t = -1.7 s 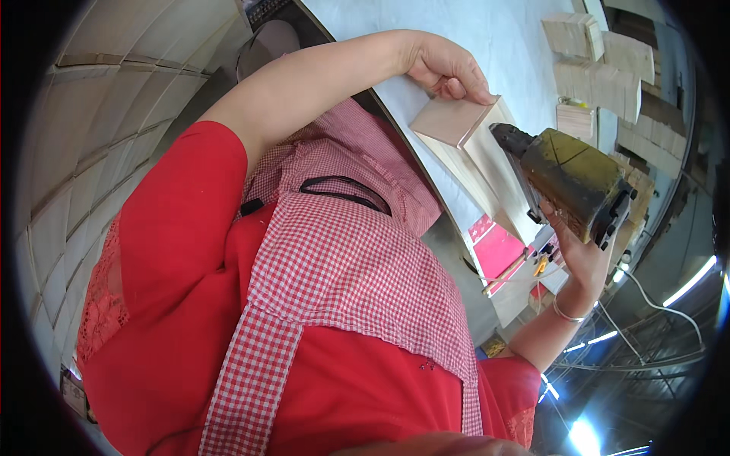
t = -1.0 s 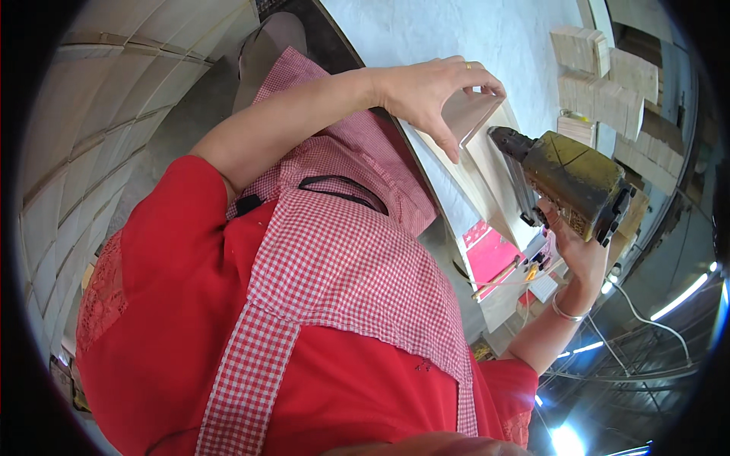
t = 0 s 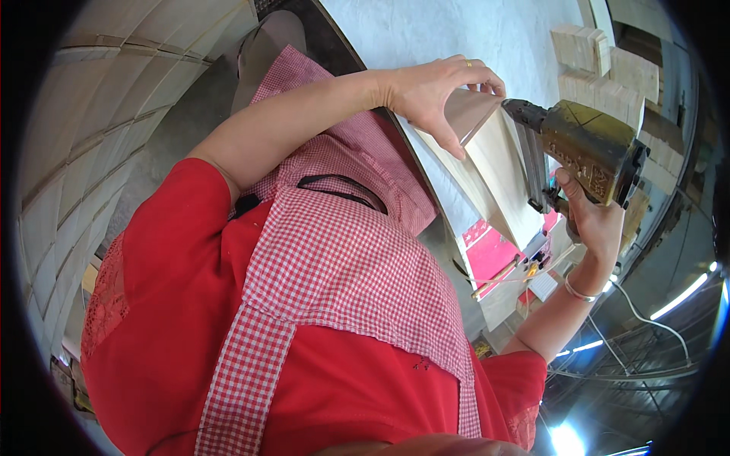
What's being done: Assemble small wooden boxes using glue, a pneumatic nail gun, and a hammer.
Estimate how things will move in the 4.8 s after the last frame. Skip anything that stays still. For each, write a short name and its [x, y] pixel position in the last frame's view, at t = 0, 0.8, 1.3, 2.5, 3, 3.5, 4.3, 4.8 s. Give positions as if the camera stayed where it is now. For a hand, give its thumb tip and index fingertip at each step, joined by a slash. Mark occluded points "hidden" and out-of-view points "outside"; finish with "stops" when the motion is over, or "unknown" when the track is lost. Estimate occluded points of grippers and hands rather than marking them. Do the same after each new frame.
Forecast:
rectangular wooden box frame: [493, 169] [482, 169] [481, 173] [505, 172] [488, 138] [488, 116] stops
yellow pneumatic nail gun: [586, 150] [553, 215] [550, 210] [524, 246] [525, 258] stops
white glue bottle with red nozzle: hidden hidden hidden [525, 187] [529, 184] [545, 202] [496, 126] [529, 95]
left hand: [452, 148]/[498, 94] [455, 127]/[484, 84] [452, 125]/[482, 84] [455, 140]/[496, 144] [435, 121]/[458, 121] [450, 151]/[474, 147] [432, 164]/[457, 152] [434, 160]/[460, 151]
right hand: [557, 175]/[572, 155] [538, 225]/[553, 200] [533, 224]/[551, 199] [492, 244]/[505, 247] [517, 181]/[530, 191] [546, 222]/[553, 216] [496, 131]/[529, 125] [529, 94]/[555, 100]

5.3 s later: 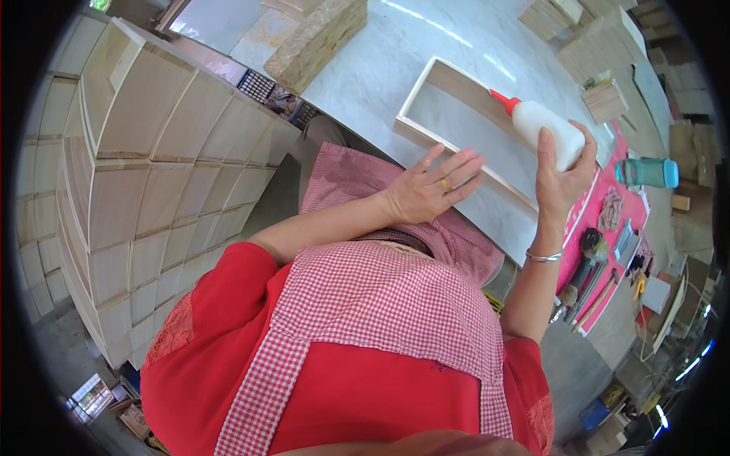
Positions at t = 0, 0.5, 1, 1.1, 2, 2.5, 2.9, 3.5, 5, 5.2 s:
rectangular wooden box frame: [479, 128] [479, 128] [479, 128] [479, 128] [479, 128] [479, 128] [479, 128] [479, 128] [469, 155] [473, 153]
white glue bottle with red nozzle: [545, 131] [590, 193] [606, 222] [605, 229] [512, 189] [497, 173] [539, 218] [570, 265] [599, 182] [599, 182]
left hand: [456, 194]/[476, 179] [446, 189]/[470, 175] [443, 185]/[467, 171] [444, 185]/[469, 172] [455, 203]/[476, 185] [454, 209]/[469, 191] [449, 214]/[468, 204] [442, 213]/[464, 205] [368, 99]/[380, 83] [364, 105]/[379, 78]
right hand: [542, 131]/[571, 124] [590, 190]/[612, 190] [606, 219]/[622, 221] [606, 227]/[622, 228] [511, 194]/[545, 180] [494, 174]/[529, 158] [543, 217]/[569, 208] [573, 263]/[594, 263] [581, 238]/[574, 214] [584, 244]/[582, 216]

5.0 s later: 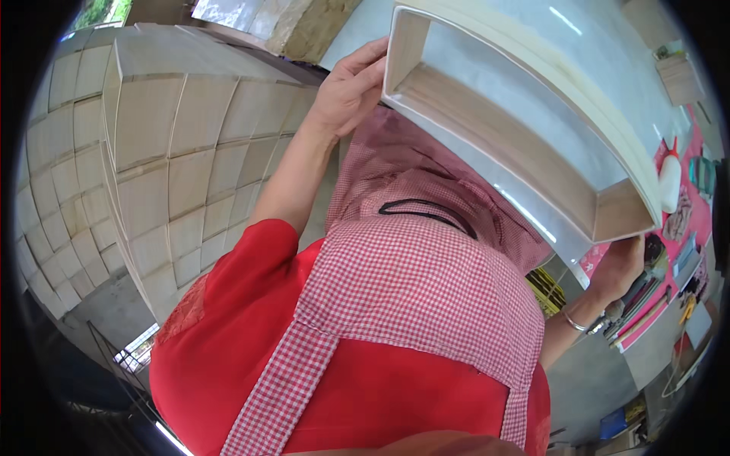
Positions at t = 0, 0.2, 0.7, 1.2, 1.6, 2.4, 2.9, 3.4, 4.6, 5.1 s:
rectangular wooden box frame: [519, 123] [524, 121] [533, 119] [499, 101] [520, 102] stops
thin plywood panel: hidden hidden hidden hidden hidden [508, 317] [512, 321] [659, 369] [508, 98] [507, 105]
left hand: [383, 61]/[402, 41] [376, 70]/[394, 36] [389, 64]/[403, 39] [367, 50]/[383, 49] outside outside outside [332, 5]/outside [399, 75]/[390, 60] [397, 76]/[386, 61]
right hand: [639, 246]/[637, 213] [641, 255]/[645, 218] [646, 250]/[647, 220] [634, 187]/[627, 175] [651, 233]/[647, 222] [547, 361]/[539, 368] [504, 296]/[486, 317] [593, 353]/[618, 374] [586, 185]/[607, 105] [585, 188]/[607, 134]

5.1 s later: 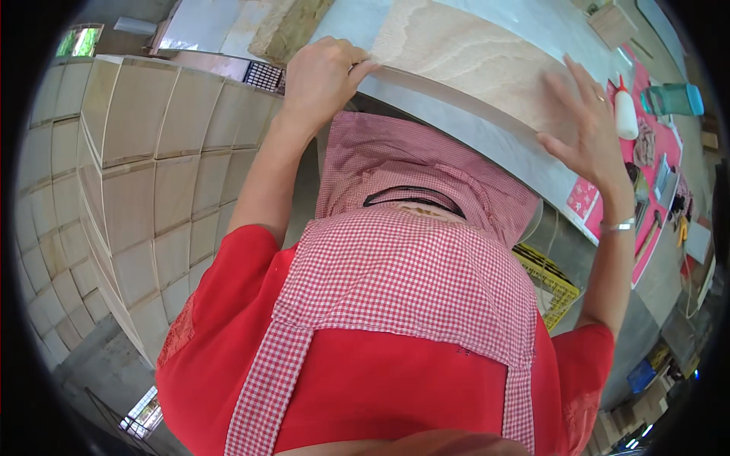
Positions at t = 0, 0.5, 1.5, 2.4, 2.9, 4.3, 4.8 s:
rectangular wooden box frame: [462, 103] [462, 103] [462, 107] [483, 108] [484, 113] [499, 124] [500, 131]
yellow pneumatic nail gun: [639, 194] [639, 194] [630, 184] [639, 212] [633, 207] [620, 169] [615, 169]
thin plywood panel: [473, 63] [495, 72] [488, 69] [481, 66] [482, 68] [512, 86] [514, 92]
left hand: [371, 65]/[359, 54] [367, 62]/[356, 55] [542, 117]/[559, 68] [554, 140]/[563, 95] [552, 142]/[562, 96] [447, 96]/[454, 48] [445, 106]/[453, 54]
right hand: [554, 129]/[559, 76] [579, 167]/[584, 163] [608, 209]/[633, 212] [616, 230]/[621, 235] [610, 221]/[613, 226] [594, 195]/[603, 198] [589, 199]/[599, 201]

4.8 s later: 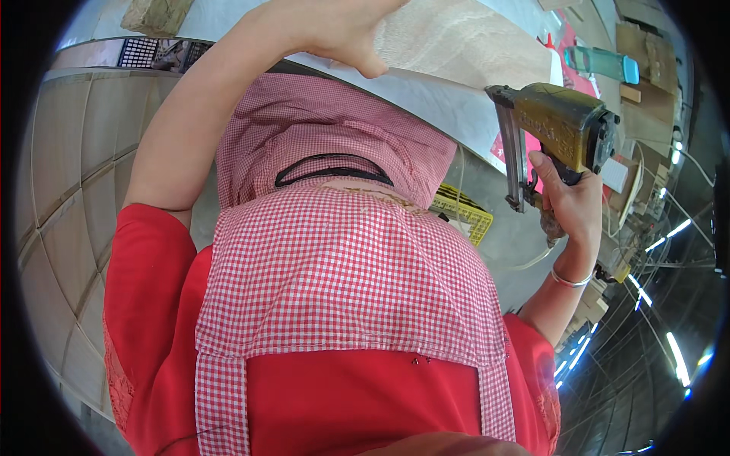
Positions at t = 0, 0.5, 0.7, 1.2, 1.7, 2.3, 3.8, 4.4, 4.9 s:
rectangular wooden box frame: [422, 78] [438, 76] [447, 77] stops
yellow pneumatic nail gun: [559, 125] [559, 113] [603, 143] [589, 200] [568, 170] [543, 151] [553, 156] [553, 153] [557, 157]
thin plywood panel: [445, 40] [466, 32] [468, 40] stops
strip of metal nails: hidden hidden hidden hidden hidden [585, 133] [527, 131] [527, 128] hidden
left hand: [373, 56]/outside [405, 62]/[421, 1] [508, 107]/[506, 70] [528, 224]/[532, 204] [458, 215]/[445, 202] [465, 204]/[448, 204] [466, 203]/[445, 199] [463, 209]/[446, 200] [460, 226]/[469, 183]
right hand: [533, 153]/[540, 152] [533, 148]/[541, 134] [569, 158]/[570, 152] [564, 199]/[553, 205] [559, 173]/[546, 177] [573, 129]/[572, 134] [525, 134]/[531, 131] [521, 131]/[528, 127] [530, 134]/[538, 131]

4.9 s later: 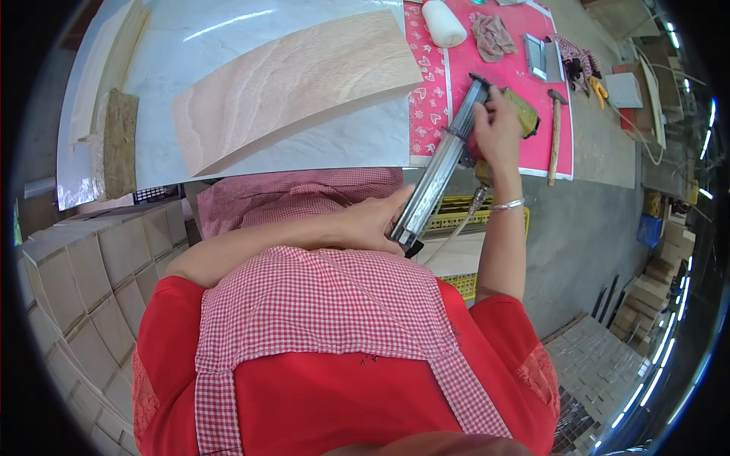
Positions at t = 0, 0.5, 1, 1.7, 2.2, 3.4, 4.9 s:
rectangular wooden box frame: [306, 122] [306, 122] [306, 122] [275, 137] [277, 136] [263, 107] [286, 100]
yellow pneumatic nail gun: [513, 114] [500, 119] [530, 111] [401, 87] [406, 92] [271, 112] [386, 125]
thin plywood panel: [297, 85] [297, 85] [297, 85] [276, 89] [281, 92] [278, 68] [319, 63]
left hand: [412, 255]/[422, 201] [417, 204]/[413, 176] [269, 155]/[246, 121] [216, 151]/[191, 108] [216, 153]/[196, 109] [229, 148]/[206, 107] [194, 15]/[190, 22]
right hand: [476, 107]/[486, 97] [482, 145]/[485, 149] [500, 152]/[517, 143] [388, 141]/[409, 125] [384, 147]/[405, 141] [270, 180]/[294, 156] [370, 183]/[387, 151]

